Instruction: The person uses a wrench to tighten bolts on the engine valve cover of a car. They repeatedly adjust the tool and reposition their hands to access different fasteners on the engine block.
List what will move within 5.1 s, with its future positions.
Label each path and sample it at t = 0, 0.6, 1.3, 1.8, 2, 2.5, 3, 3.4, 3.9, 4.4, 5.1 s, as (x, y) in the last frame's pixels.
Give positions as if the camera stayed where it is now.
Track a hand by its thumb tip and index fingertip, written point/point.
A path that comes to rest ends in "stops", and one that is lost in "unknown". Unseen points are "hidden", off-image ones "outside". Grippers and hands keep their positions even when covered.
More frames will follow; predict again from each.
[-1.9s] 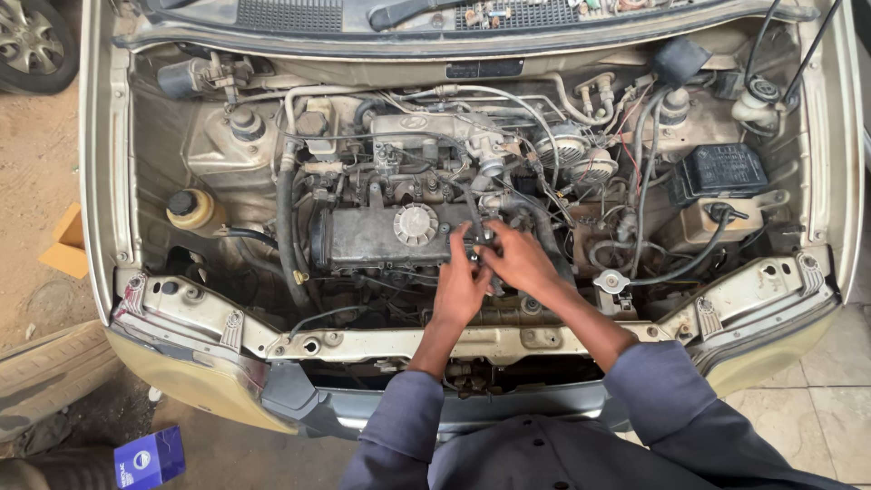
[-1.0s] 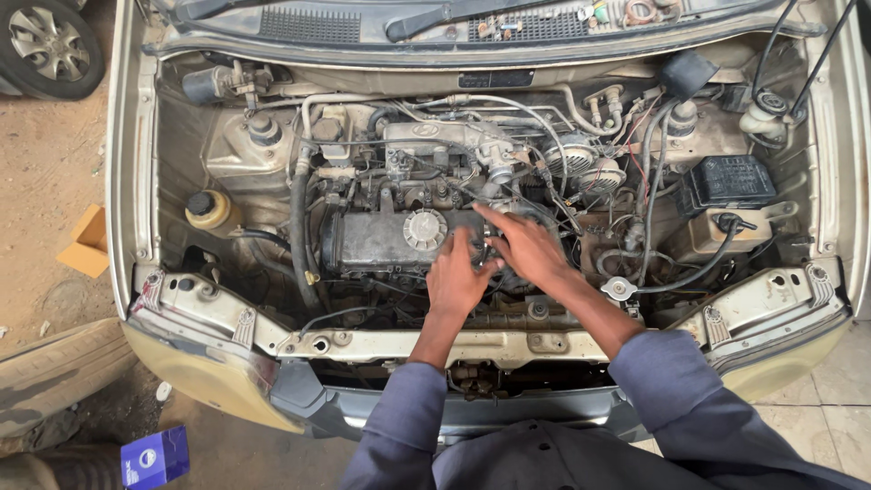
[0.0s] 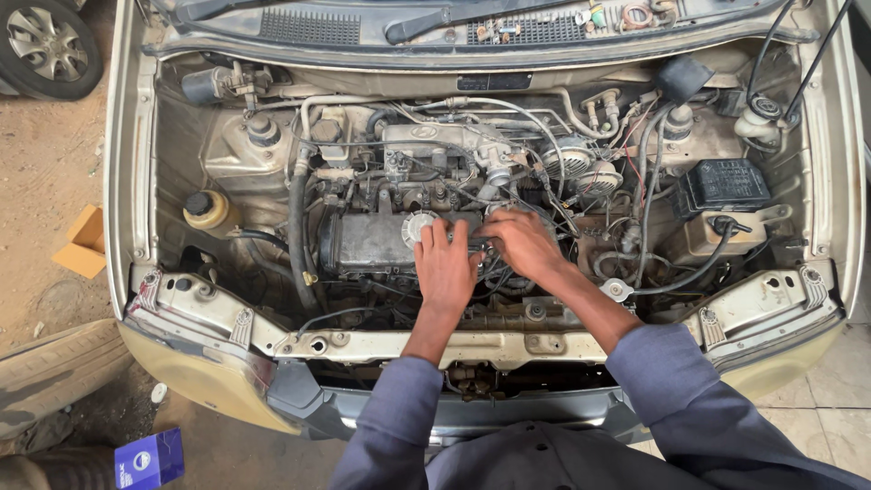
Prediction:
left hand: (477, 256)/(463, 232) (468, 257)/(455, 231) (477, 252)/(463, 245) (474, 252)/(466, 251) (471, 246)/(478, 238) (466, 248)/(460, 233) (469, 239)/(460, 211) (482, 251)/(474, 228) (463, 249)/(456, 218) (482, 258)/(483, 243) (478, 255)/(470, 223)
right hand: (496, 241)/(473, 234) (490, 245)/(478, 219) (496, 243)/(483, 211) (492, 240)/(490, 220) (491, 244)/(493, 218) (506, 248)/(494, 238) (504, 249)/(495, 220) (506, 233)/(501, 218) (501, 243)/(483, 226) (488, 250)/(484, 229) (485, 244)/(482, 235)

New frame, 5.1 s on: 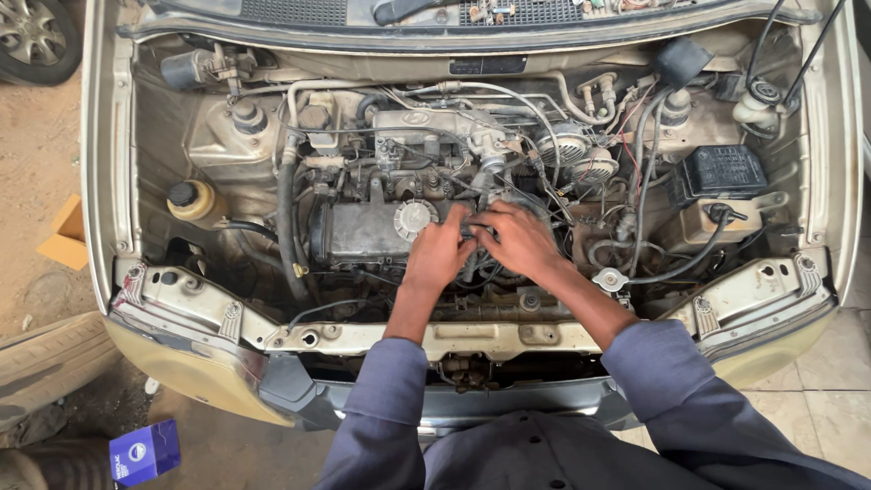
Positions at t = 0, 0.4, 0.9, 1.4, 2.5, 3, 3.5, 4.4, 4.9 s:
left hand: (471, 245)/(464, 211) (464, 242)/(470, 204) (470, 239)/(467, 225) (463, 235)/(461, 221) (471, 245)/(465, 226) (458, 237)/(456, 204) (459, 238)/(455, 226) (449, 227)/(443, 217) (463, 236)/(457, 218)
right hand: (479, 233)/(475, 223) (492, 240)/(482, 219) (493, 222)/(488, 209) (503, 227)/(481, 212) (479, 226)/(490, 219) (495, 233)/(485, 212) (480, 217)/(492, 213) (501, 231)/(485, 217) (484, 230)/(487, 207)

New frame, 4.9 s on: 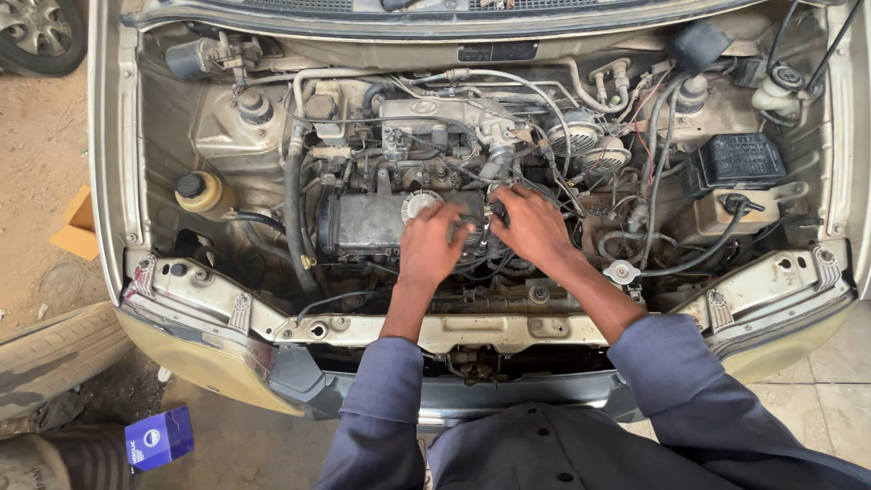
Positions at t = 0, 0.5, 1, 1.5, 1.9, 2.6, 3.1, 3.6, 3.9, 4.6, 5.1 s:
T-handle socket wrench: (490, 211) (490, 214) (497, 195) (490, 214) (488, 208) (492, 215) (496, 210) (494, 211) (490, 216) (490, 216) (488, 208)
left hand: (471, 228)/(465, 209) (464, 228)/(462, 217) (469, 228)/(459, 198) (470, 230)/(464, 220) (467, 230)/(464, 187) (469, 226)/(456, 221) (482, 223)/(470, 211) (470, 229)/(466, 219) (484, 228)/(477, 220) (466, 231)/(467, 217) (465, 220)/(467, 192)
right hand: (492, 221)/(496, 197) (513, 219)/(505, 197) (516, 218)/(500, 201) (501, 219)/(513, 205) (504, 218)/(489, 213) (498, 211)/(516, 206) (509, 215)/(503, 201) (511, 212)/(508, 192) (485, 214)/(496, 205) (498, 221)/(508, 203) (521, 231)/(495, 195)

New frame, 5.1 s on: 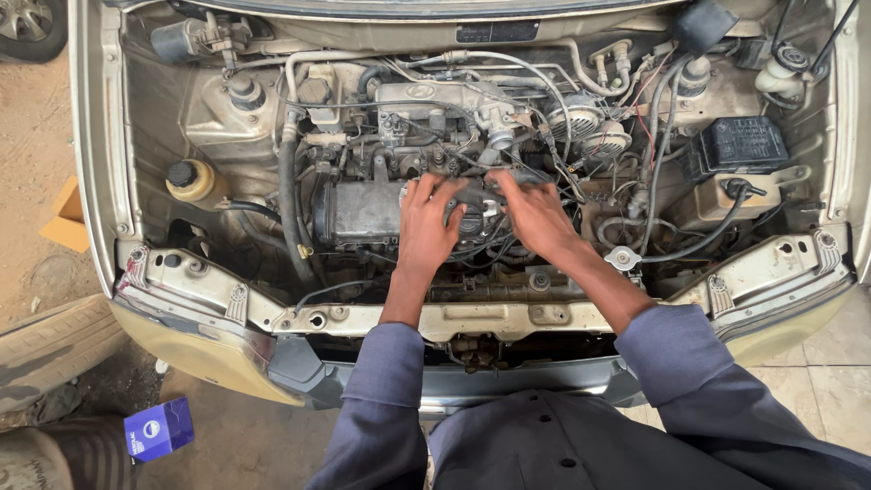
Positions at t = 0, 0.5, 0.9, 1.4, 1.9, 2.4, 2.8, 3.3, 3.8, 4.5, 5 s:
T-handle socket wrench: (487, 195) (488, 206) (489, 192) (495, 204) (496, 193) (487, 209) (493, 214) (501, 203) (525, 265) (543, 302) (568, 305)
left hand: (463, 207)/(466, 179) (470, 224)/(463, 214) (466, 216)/(465, 179) (474, 213)/(467, 210) (468, 220)/(467, 207) (472, 225)/(468, 209) (485, 243)/(472, 235) (444, 220)/(450, 219) (480, 246)/(488, 244) (482, 260)/(487, 257) (485, 252)/(478, 250)
right hand: (520, 218)/(493, 182) (487, 202)/(505, 199) (522, 218)/(510, 201) (513, 211)/(517, 189) (507, 205)/(499, 195) (510, 209)/(488, 199) (487, 203)/(504, 190) (530, 220)/(512, 201) (539, 272)/(531, 258) (555, 299)/(534, 287) (594, 310)/(567, 294)

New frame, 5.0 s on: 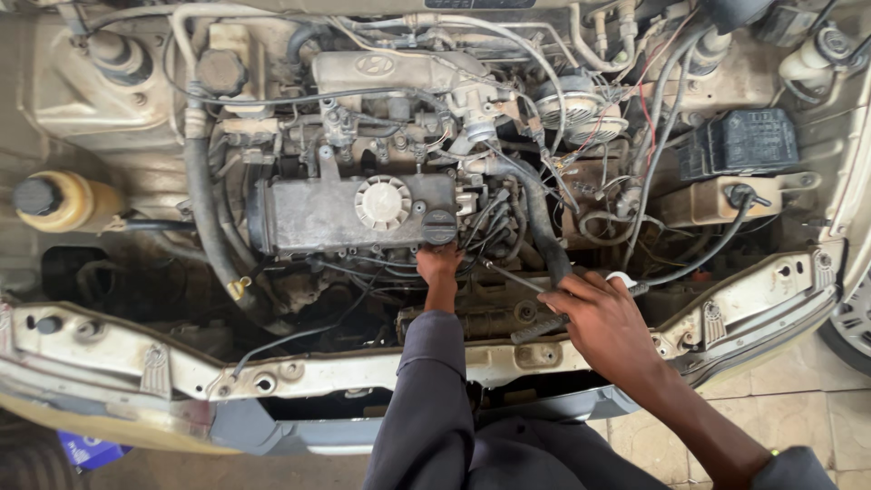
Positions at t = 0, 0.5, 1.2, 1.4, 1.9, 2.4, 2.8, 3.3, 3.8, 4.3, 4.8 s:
T-handle socket wrench: (548, 312) (571, 314) (567, 316) (566, 314) (566, 314) (519, 259) (481, 218) (469, 219) (465, 217) (454, 202) (457, 209)
left hand: (455, 234)/(446, 231) (457, 235)/(443, 244) (452, 237)/(449, 242) (452, 235)/(452, 242) (455, 236)/(443, 245) (424, 252)/(429, 248) (412, 237)/(419, 234) (394, 234)/(394, 220) (454, 254)/(457, 253) (426, 245)/(402, 206) (449, 237)/(455, 225)
right hand: (575, 318)/(547, 299) (595, 333)/(567, 303) (593, 331)/(565, 302) (589, 330)/(560, 301) (594, 328)/(566, 301) (535, 266)/(538, 256) (499, 225)/(506, 213) (505, 219)/(477, 208) (476, 214)/(497, 165) (470, 218)/(446, 201) (452, 219)/(475, 171)

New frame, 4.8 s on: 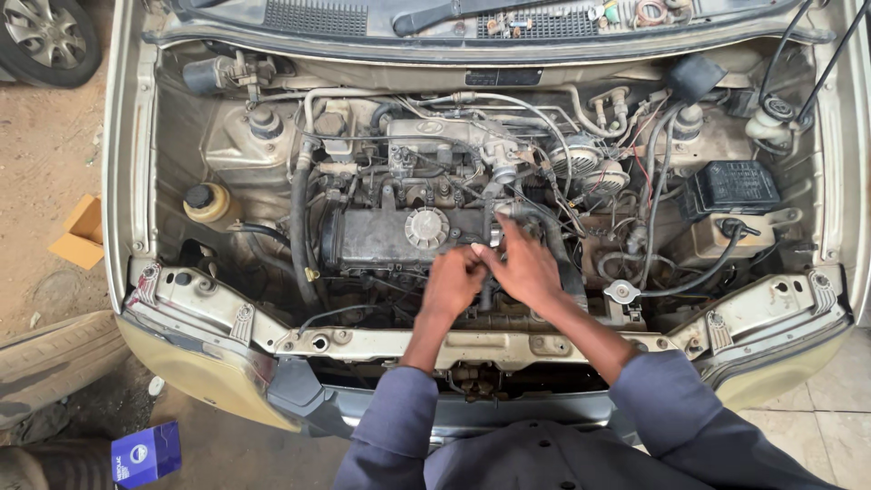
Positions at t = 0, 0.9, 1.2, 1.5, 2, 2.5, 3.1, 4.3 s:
left hand: (480, 269)/(485, 260) (482, 268)/(481, 262) (471, 252)/(455, 217) (466, 247)/(460, 242) (463, 251)/(451, 219) (484, 262)/(479, 252) (481, 263)/(469, 260) (483, 262)/(476, 246)
right hand: (482, 250)/(503, 215) (485, 237)/(494, 220) (504, 235)/(485, 213) (495, 241)/(497, 227) (504, 238)/(480, 223) (490, 238)/(496, 221) (494, 241)/(498, 227) (501, 255)/(485, 250)

